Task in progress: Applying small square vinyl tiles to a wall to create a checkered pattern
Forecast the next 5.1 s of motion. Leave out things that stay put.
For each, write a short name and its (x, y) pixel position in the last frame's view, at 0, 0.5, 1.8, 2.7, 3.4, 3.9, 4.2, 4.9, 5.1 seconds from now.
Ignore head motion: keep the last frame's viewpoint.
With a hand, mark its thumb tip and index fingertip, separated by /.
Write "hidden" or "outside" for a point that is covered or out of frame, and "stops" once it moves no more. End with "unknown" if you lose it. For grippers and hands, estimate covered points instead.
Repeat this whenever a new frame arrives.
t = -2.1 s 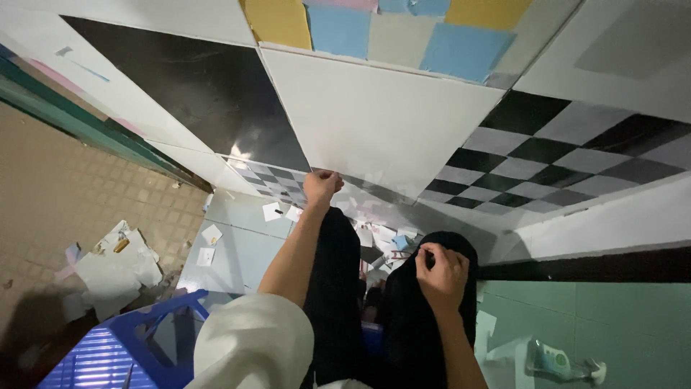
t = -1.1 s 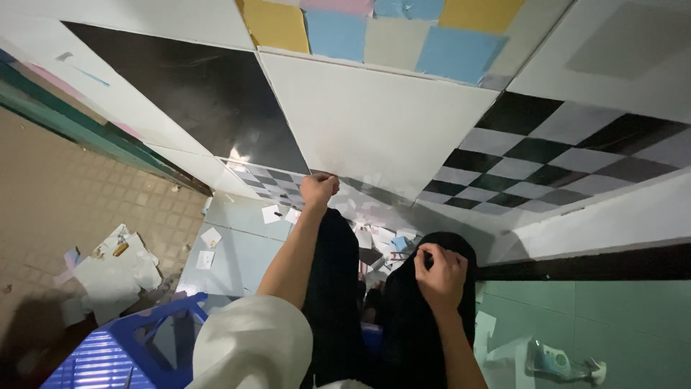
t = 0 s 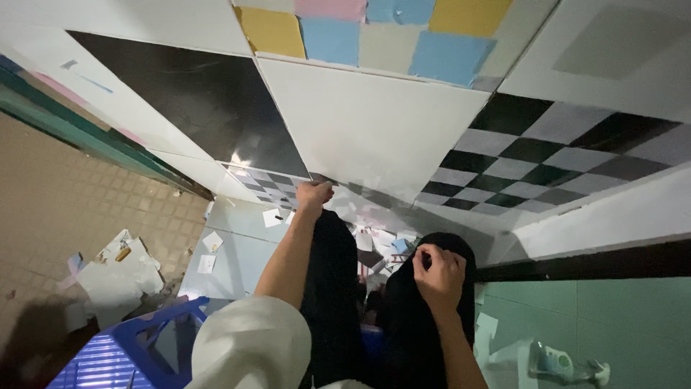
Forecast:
black vinyl square: hidden hidden hidden (423, 225) (518, 242) (529, 226) stops
left hand: (331, 187)/(331, 189) (330, 184)/(327, 190) (332, 191)/(328, 198) (414, 222)/(410, 228) (510, 230)/(508, 227) (518, 218)/(507, 217) stops
right hand: (419, 250)/(421, 249) (421, 250)/(421, 250) (421, 251)/(421, 251) (423, 253)/(447, 225) (530, 241)/(528, 245) (528, 221)/(534, 228) (533, 214)/(550, 221) (525, 218)/(543, 226) (521, 217)/(540, 225)

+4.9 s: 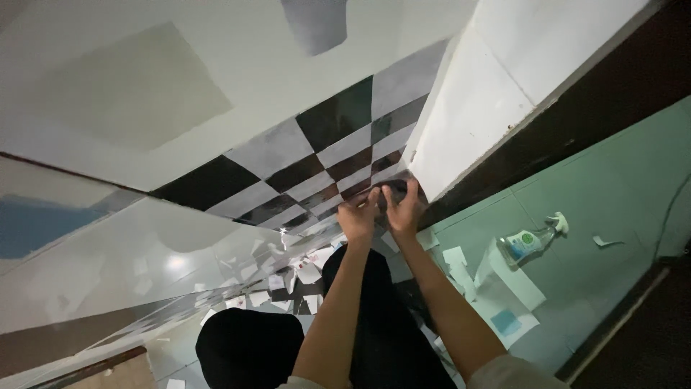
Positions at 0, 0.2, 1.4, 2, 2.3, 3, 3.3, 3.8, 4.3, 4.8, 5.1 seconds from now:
left hand: (379, 190)/(373, 195) (377, 188)/(374, 195) (379, 198)/(372, 200) (362, 212)/(362, 208) (376, 258)/(375, 248) (376, 264)/(379, 264) (377, 265)/(380, 265) (376, 269)/(377, 269) (374, 271)/(374, 269) (367, 305)/(366, 302) (368, 300)/(367, 295)
right hand: (382, 186)/(404, 178) (380, 186)/(403, 178) (384, 187)/(407, 181) (383, 196)/(376, 190) (395, 195)/(409, 171) (393, 197)/(401, 178) (389, 176)/(392, 169) (385, 169)/(403, 170) (397, 107)/(418, 94) (388, 184)/(395, 183) (382, 169)/(383, 170)

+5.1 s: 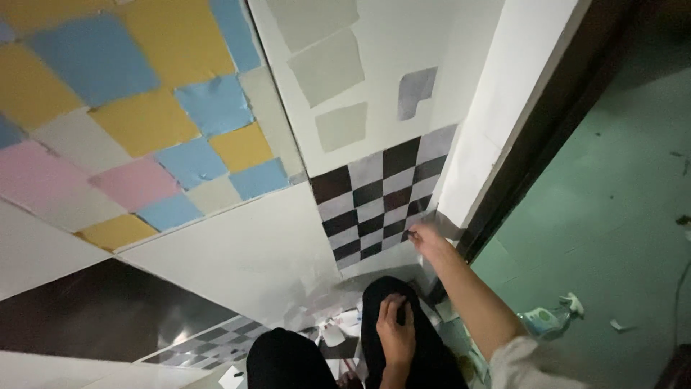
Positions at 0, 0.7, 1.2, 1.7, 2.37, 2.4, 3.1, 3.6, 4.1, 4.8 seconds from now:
left hand: (407, 303)/(406, 298) (405, 299)/(403, 295) (405, 299)/(403, 294) (405, 306)/(402, 301) (310, 368)/(311, 388) (312, 367)/(313, 386) (357, 358)/(352, 376) (335, 344)/(335, 356) (229, 353)/(232, 357) (243, 315)/(240, 318)
right hand: (410, 225)/(411, 226) (415, 169)/(413, 163) (403, 182)/(405, 176) (373, 243)/(380, 233) (360, 295)/(354, 292) (360, 296)/(354, 291) (357, 298)/(355, 295) (346, 312)/(346, 307) (256, 342)/(259, 330) outside

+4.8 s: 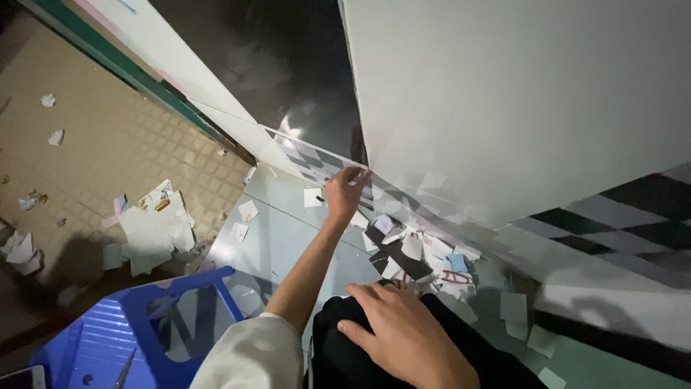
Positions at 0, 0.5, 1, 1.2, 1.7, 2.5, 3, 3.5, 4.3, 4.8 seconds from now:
light gray vinyl square: (358, 173) (360, 176) (357, 201) (385, 203) (624, 133) outside outside outside outside outside
left hand: (368, 172)/(362, 171) (365, 175)/(363, 181) (350, 220)/(354, 221) (361, 204)/(366, 211) (661, 151)/(613, 81) outside outside outside outside outside
right hand: (341, 324)/(346, 291) (345, 318)/(351, 289) (372, 303)/(373, 270) (398, 273)/(406, 209) (617, 177)/(626, 193) outside outside outside outside outside

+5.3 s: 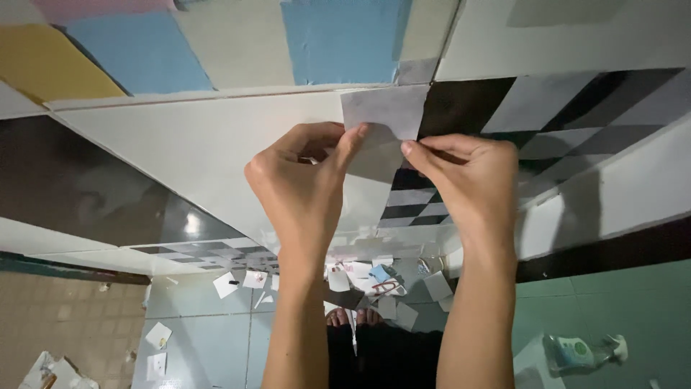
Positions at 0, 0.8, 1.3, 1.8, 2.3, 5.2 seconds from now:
light gray vinyl square: (384, 115) (382, 129) (386, 121) (385, 120) (386, 119) (371, 120)
left hand: (363, 125)/(349, 139) (356, 117)/(355, 127) (360, 112)/(358, 125) (360, 109)/(358, 123) (359, 106)/(348, 131) (432, 149)/(401, 113)
right hand: (405, 147)/(407, 144) (417, 133)/(419, 134) (424, 106)/(421, 128) (428, 93)/(428, 140) (414, 121)/(414, 125) (400, 133)/(378, 106)

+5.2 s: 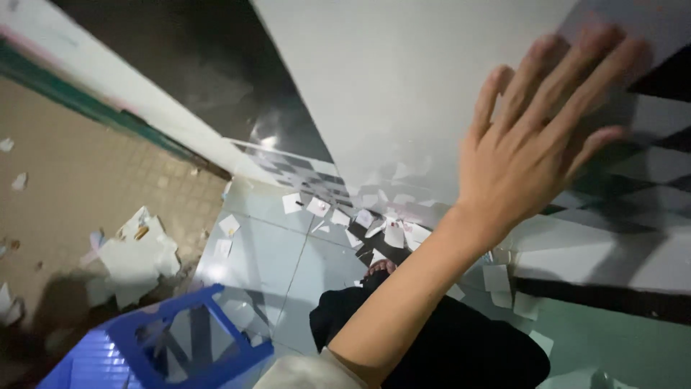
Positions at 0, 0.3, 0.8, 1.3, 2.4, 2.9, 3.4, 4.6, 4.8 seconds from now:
left hand: (633, 119)/(623, 58) (521, 192)/(518, 145) (313, 169)/(304, 171) (306, 169)/(301, 167) (303, 170)/(300, 170) (292, 186)/(292, 189) (293, 189)/(290, 193) (300, 166)/(296, 172) (310, 168)/(302, 172)
right hand: outside/(640, 30) (659, 100)/(635, 49) (365, 234)/(366, 219) (358, 235)/(357, 220) stops

